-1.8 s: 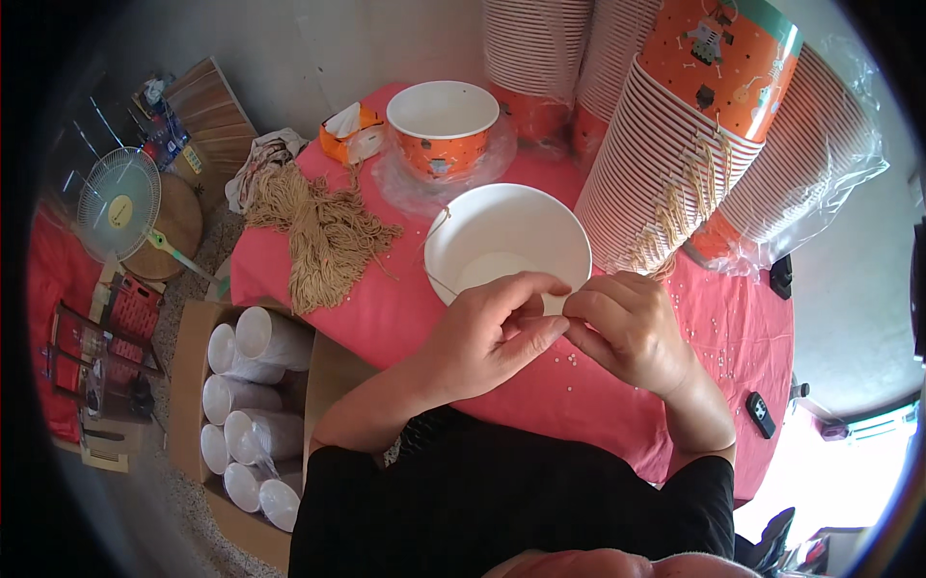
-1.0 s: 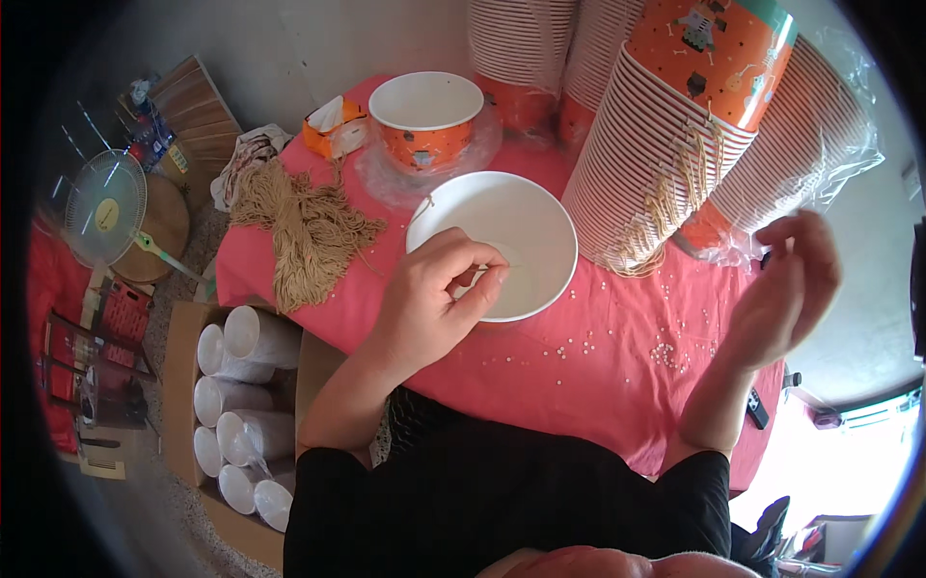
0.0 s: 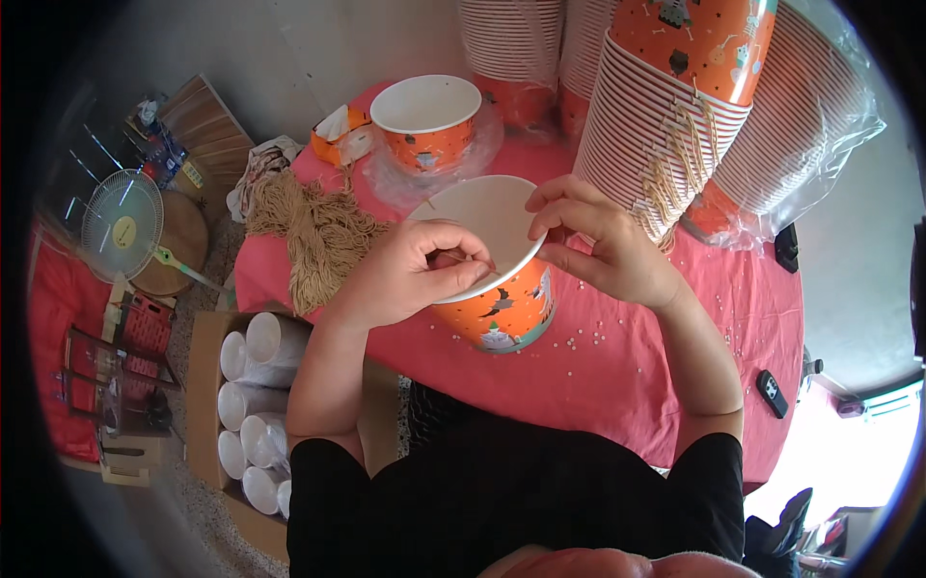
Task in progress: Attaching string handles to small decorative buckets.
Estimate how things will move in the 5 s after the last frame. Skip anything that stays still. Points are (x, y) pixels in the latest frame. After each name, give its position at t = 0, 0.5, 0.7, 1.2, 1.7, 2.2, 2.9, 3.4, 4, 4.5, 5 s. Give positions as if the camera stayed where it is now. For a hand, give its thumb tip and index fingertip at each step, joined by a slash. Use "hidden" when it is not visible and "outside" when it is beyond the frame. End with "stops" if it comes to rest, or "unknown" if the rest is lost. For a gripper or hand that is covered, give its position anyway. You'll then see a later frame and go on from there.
orange paper bucket with white inside: (489, 267) (469, 234) (467, 236) (462, 235) (461, 235) (458, 235) (470, 225) (477, 213) (491, 219) (473, 208) (473, 208)
tan twine string: (477, 266) (390, 276) (385, 291) (386, 293) (384, 295) (383, 295) (409, 270) (503, 250) (528, 272) (497, 280) (494, 264)
left hand: (482, 271)/(484, 270) (509, 318)/(512, 313) (513, 324)/(517, 317) (515, 327)/(518, 318) (513, 329)/(511, 323) (516, 331)/(516, 324) (511, 326)/(519, 311) (505, 256)/(506, 244) (498, 273)/(500, 249) (498, 306)/(500, 282) (482, 300)/(483, 289)
right hand: (545, 259)/(540, 241) (573, 306)/(563, 288) (578, 314)/(569, 299) (577, 314)/(567, 298) (577, 316)/(566, 299) (577, 320)/(565, 300) (569, 289)/(562, 266) (534, 265)/(538, 245) (572, 291)/(576, 285) (571, 337)/(571, 329) (557, 253)/(553, 243)

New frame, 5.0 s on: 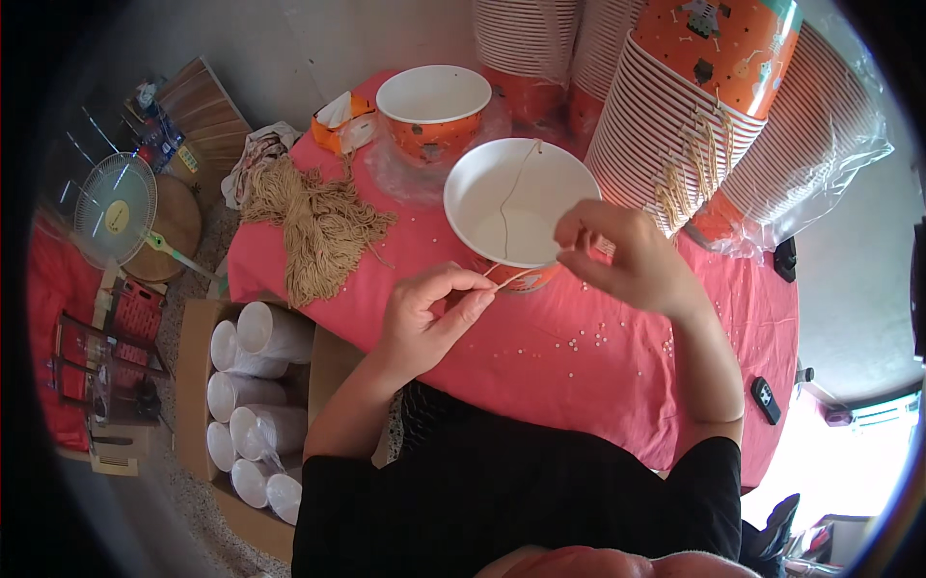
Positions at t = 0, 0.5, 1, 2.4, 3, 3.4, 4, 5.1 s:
tan twine string: (503, 263) (496, 269) (506, 250) (488, 250) (492, 235) (488, 229) (492, 234) (481, 235)
left hand: (490, 299)/(492, 288) (475, 275)/(478, 268) (493, 251)/(492, 246) (461, 256)/(476, 248) (465, 250)/(467, 241) (467, 230)/(468, 218) (475, 233)/(473, 222) (466, 241)/(468, 240)
right hand: (568, 254)/(565, 244) (523, 260)/(517, 255) (511, 235)/(507, 230) (515, 265)/(512, 259) (517, 235)/(515, 231) (511, 229)/(508, 228) (499, 213)/(496, 213) (505, 250)/(503, 231)

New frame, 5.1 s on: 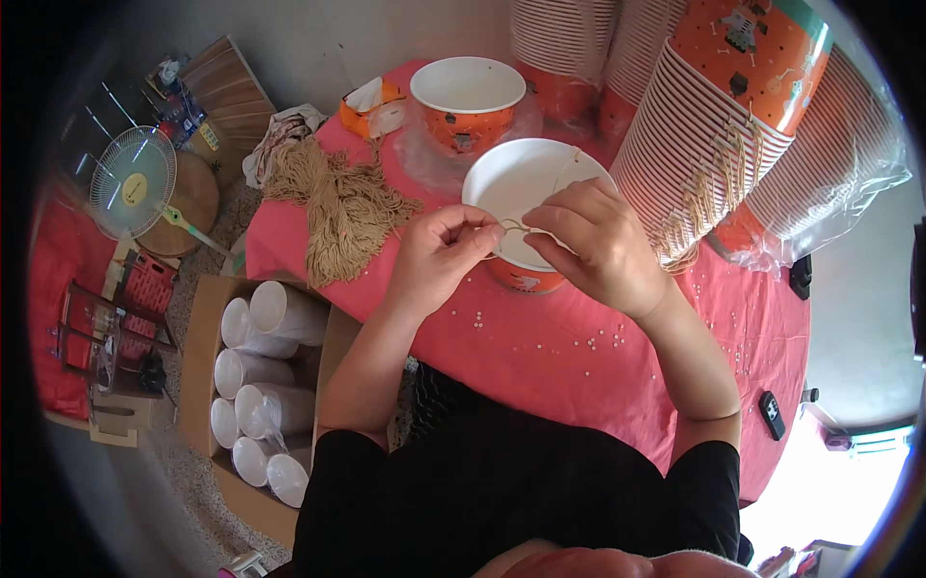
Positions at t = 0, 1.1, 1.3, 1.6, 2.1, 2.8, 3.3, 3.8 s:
tan twine string: (514, 227) (503, 235) (506, 245) (512, 254) stops
left hand: (497, 231)/(499, 231) (497, 249)/(501, 241) (501, 251)/(502, 244) (507, 260)/(501, 255) (508, 263)/(504, 257) (516, 255)/(516, 254) (508, 249)/(510, 250) (499, 240)/(506, 242)
right hand: (536, 243)/(537, 224) (522, 246)/(518, 236) (523, 247)/(519, 239) (525, 254)/(526, 253) (528, 266)/(532, 263) (538, 247)/(550, 244) (536, 260)/(536, 251) (528, 255)/(532, 238)

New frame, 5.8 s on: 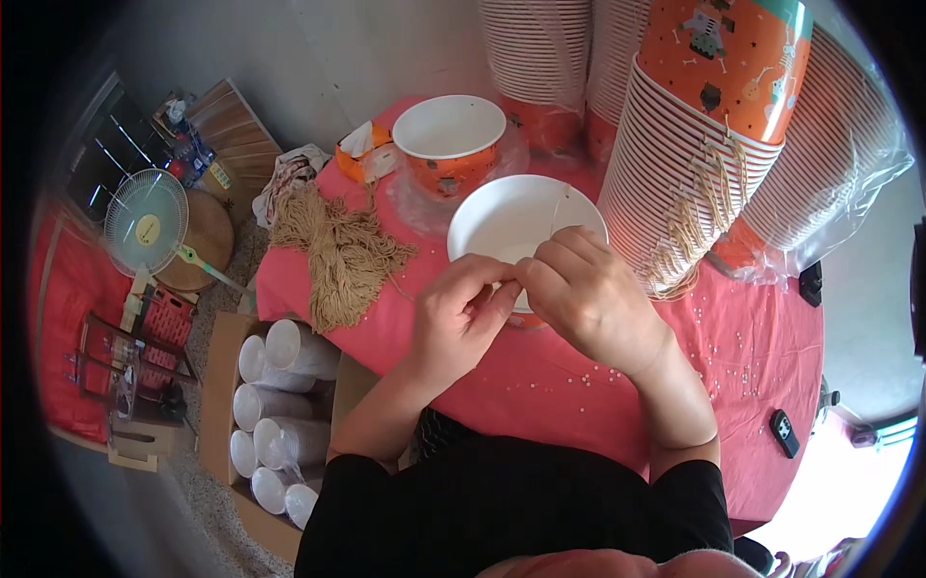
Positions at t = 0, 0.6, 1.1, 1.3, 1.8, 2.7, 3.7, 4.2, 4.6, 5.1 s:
orange paper bucket with white inside: (521, 225) (521, 225) (521, 225) (521, 225) (553, 249) (533, 256) outside (764, 32) (735, 27) (730, 56)
tan twine string: (518, 275) (521, 282) (553, 270) (558, 267) (567, 260) (546, 287) hidden (811, 82) (807, 116) hidden
left hand: (511, 283)/(509, 270) (503, 303)/(497, 294) (508, 317)/(508, 312) (510, 319)/(509, 314) (515, 318)/(514, 298) (479, 288)/(475, 277) (496, 265)/(497, 257) (494, 270)/(496, 266) stops
right hand: (537, 298)/(535, 280) (555, 295)/(551, 273) (603, 260)/(602, 227) (611, 248)/(608, 220) (616, 243)/(619, 216) (619, 292)/(621, 288) unknown

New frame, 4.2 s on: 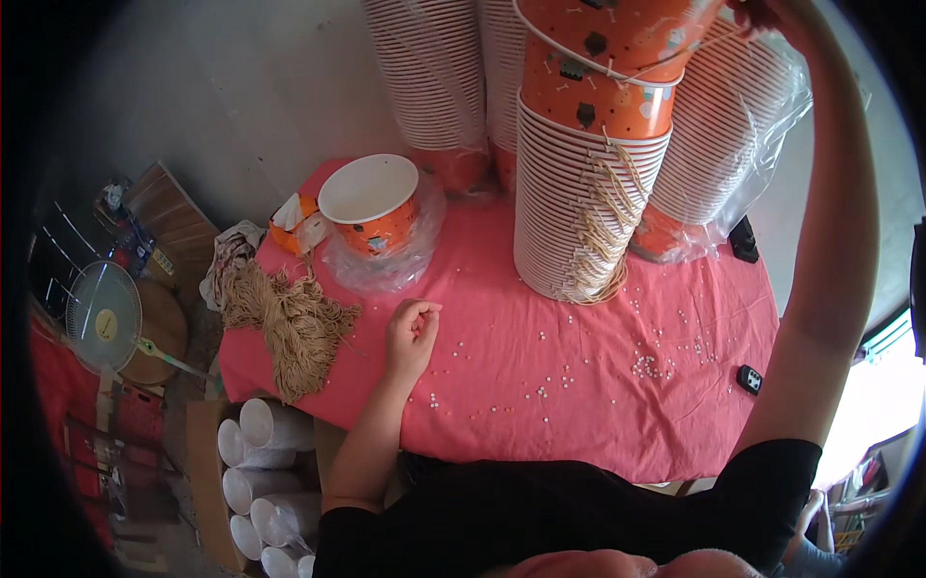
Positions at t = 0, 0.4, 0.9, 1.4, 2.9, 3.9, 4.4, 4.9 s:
orange paper bucket with white inside: (615, 29) (589, 34) (587, 64) (580, 82) stops
tan twine string: (673, 58) (676, 91) hidden hidden hidden hidden hidden hidden
orange paper bucket with white inside: (370, 204) (370, 204) (370, 204) (370, 204) (431, 267) (446, 307) stops
tan twine string: hidden hidden hidden hidden hidden (353, 345) (374, 358) (397, 374)
clear plastic bag: (380, 266) (380, 266) (380, 266) (380, 266) (352, 205) (367, 214) stops
left hand: (425, 318)/(426, 313) (424, 320)/(424, 315) (424, 318)/(425, 313) (424, 318)/(424, 313) (422, 244)/(408, 215) (350, 350)/(345, 347) (387, 369)/(382, 360) (448, 414)/(454, 399)
right hand: outside outside outside (554, 24)/outside (506, 305)/(507, 294) (458, 355)/(444, 337) (489, 316)/(482, 297) (499, 305)/(483, 269)

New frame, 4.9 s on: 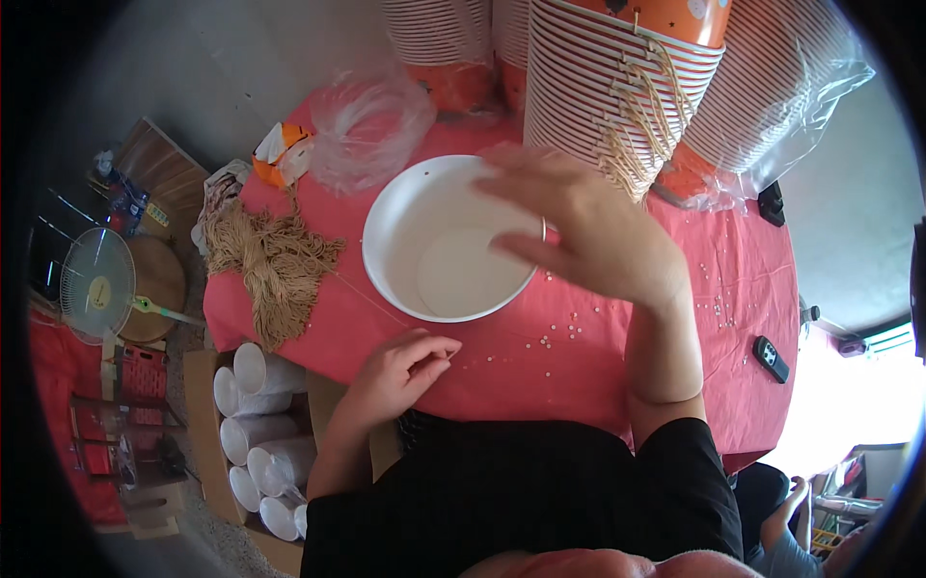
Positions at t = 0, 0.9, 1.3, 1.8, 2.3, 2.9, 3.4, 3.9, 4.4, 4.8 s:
orange paper bucket with white inside: (451, 238) (446, 225) (451, 221) (451, 204) (453, 205) (455, 204) (437, 206) stops
tan twine string: (388, 312) (410, 325) (414, 300) (369, 268) (368, 265) (367, 266) (358, 278) (370, 290) (379, 291) (374, 286)
left hand: (444, 361)/(451, 344) (408, 336)/(413, 316) (424, 313)/(420, 293) (457, 276)/(434, 268) (443, 280)/(430, 272) (438, 282)/(427, 270) (364, 282)/(395, 264) (403, 308)/(415, 290) (438, 308)/(425, 309) (441, 289)/(431, 290)
right hand: (514, 239)/(496, 191) (510, 285)/(501, 272) (495, 253)/(473, 244) (480, 272)/(459, 258) (466, 289)/(460, 270) (463, 285)/(461, 269) (442, 329)/(418, 310) (440, 309)/(425, 304) (449, 301)/(447, 294) (458, 252)/(465, 245)

